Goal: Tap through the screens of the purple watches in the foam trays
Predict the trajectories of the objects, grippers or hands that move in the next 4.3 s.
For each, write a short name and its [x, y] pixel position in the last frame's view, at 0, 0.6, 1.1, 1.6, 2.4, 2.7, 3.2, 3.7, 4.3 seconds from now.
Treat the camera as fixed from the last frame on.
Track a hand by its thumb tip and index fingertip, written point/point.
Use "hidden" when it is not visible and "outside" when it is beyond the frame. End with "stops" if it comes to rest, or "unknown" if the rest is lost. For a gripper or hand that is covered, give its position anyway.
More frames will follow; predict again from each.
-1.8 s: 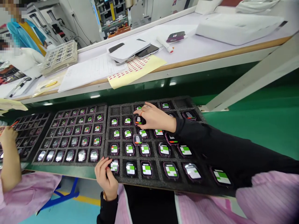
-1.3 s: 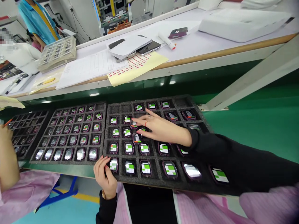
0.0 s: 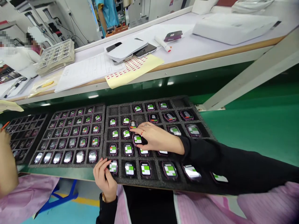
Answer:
purple smartwatch: [138, 139] [139, 113] [148, 138] [151, 146] [160, 150] [158, 148] [181, 111] [180, 101] [179, 101]
left hand: [106, 168]/[110, 162] [106, 168]/[110, 161] [134, 157]/[125, 142] [161, 154]/[148, 134] [170, 159]/[158, 139] [159, 155]/[153, 137] [131, 153]/[123, 143] [104, 159]/[95, 154] [104, 158]/[98, 151]
right hand: [137, 143]/[131, 130] [139, 118]/[136, 110] [150, 144]/[141, 130] [161, 151]/[154, 145] [164, 143]/[165, 150] [161, 154]/[153, 137] [179, 113]/[173, 107] [179, 98]/[178, 100] [179, 98]/[177, 98]

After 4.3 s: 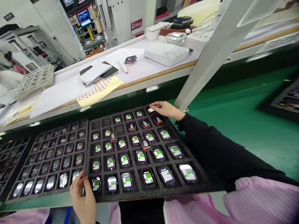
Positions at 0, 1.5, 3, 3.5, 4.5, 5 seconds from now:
left hand: [86, 178]/[82, 171] [89, 184]/[86, 181] [88, 186]/[88, 181] [89, 185]/[89, 180] [89, 186]/[91, 181] [88, 187]/[93, 181]
right hand: [150, 107]/[149, 108] [163, 116]/[160, 105] [145, 149]/[137, 136] [148, 143]/[140, 129] [146, 144]/[139, 133] [147, 149]/[140, 135]

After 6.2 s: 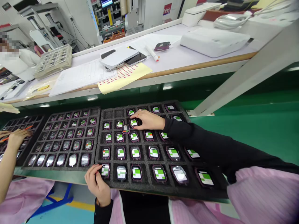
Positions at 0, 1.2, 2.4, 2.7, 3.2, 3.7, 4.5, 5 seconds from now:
black foam tray of watches with lit screens: [152, 145] [152, 145] [152, 145] [152, 145] [152, 145] [152, 145] [138, 145] [128, 145]
black foam tray of watches with dim screens: [64, 139] [64, 139] [64, 139] [64, 139] [64, 139] [65, 138] [64, 137] [53, 136]
purple smartwatch: [126, 128] [124, 130] [118, 115] stops
left hand: [97, 171]/[101, 167] [97, 171]/[102, 168] [98, 173]/[103, 169] [98, 172]/[103, 168] [98, 171]/[102, 166] [67, 174]/[63, 174] [51, 162]/[51, 160] [35, 166]/[32, 163]
right hand: [134, 127]/[130, 119] [127, 135]/[122, 123] [149, 121]/[139, 115] [154, 129]/[144, 121] [167, 123]/[159, 117] [194, 130]/[192, 137] unknown

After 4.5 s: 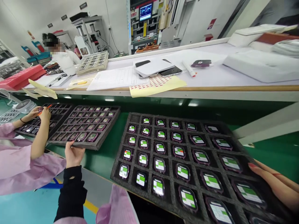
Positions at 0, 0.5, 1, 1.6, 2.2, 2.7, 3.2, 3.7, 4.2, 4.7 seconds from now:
black foam tray of watches with lit screens: [152, 151] [143, 148] [111, 138] [87, 140] [87, 135] stops
black foam tray of watches with dim screens: [85, 125] [78, 121] [73, 127] [83, 133] [85, 129] stops
white pen with red end: [189, 68] [189, 68] [189, 68] [189, 68] [185, 59] [183, 64] [160, 56] [161, 36] [171, 136] [176, 146]
small white paper slip: [154, 67] [154, 67] [154, 67] [154, 67] [154, 67] [154, 67] [149, 66] [148, 53] [163, 137] [175, 174]
left hand: [75, 141]/[74, 140] [65, 141]/[64, 137] [72, 150]/[70, 141] [80, 156]/[78, 161] [129, 178]/[127, 187] [141, 173]/[142, 178] [139, 167]/[141, 171] [139, 166]/[141, 170] [163, 180]/[162, 182] [189, 196]/[185, 199]

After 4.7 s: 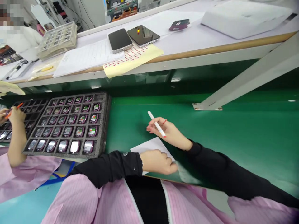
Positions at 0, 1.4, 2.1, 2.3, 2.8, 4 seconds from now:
white pen with red end: [156, 124] [138, 156] [164, 144] [162, 139] [166, 126] [160, 122]
small white paper slip: [150, 148] [150, 148] [149, 160] [145, 142] [150, 133] [145, 133]
left hand: [169, 163]/[167, 167] [166, 108]/[158, 114] [157, 140]/[158, 140] [155, 138]/[155, 134] [151, 146]/[150, 136] [151, 145]/[154, 137]
right hand: [150, 129]/[150, 125] [135, 166]/[138, 176] [154, 160]/[150, 146] [152, 152]/[150, 137] [162, 120]/[151, 127] [144, 119]/[151, 124]

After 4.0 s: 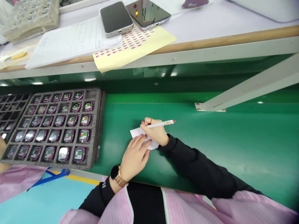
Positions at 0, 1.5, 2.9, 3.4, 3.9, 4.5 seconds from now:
white pen with red end: [159, 124] [169, 143] [183, 40] [176, 34] outside [198, 22]
small white paper slip: [143, 138] [148, 133] [183, 22] [176, 19] [182, 15] [187, 10]
left hand: [149, 151]/[152, 142] [140, 145]/[133, 131] [138, 147]/[140, 135] stops
right hand: [142, 122]/[149, 128] [162, 127]/[161, 126] [196, 14]/[200, 12] [183, 11]/[188, 11] outside outside

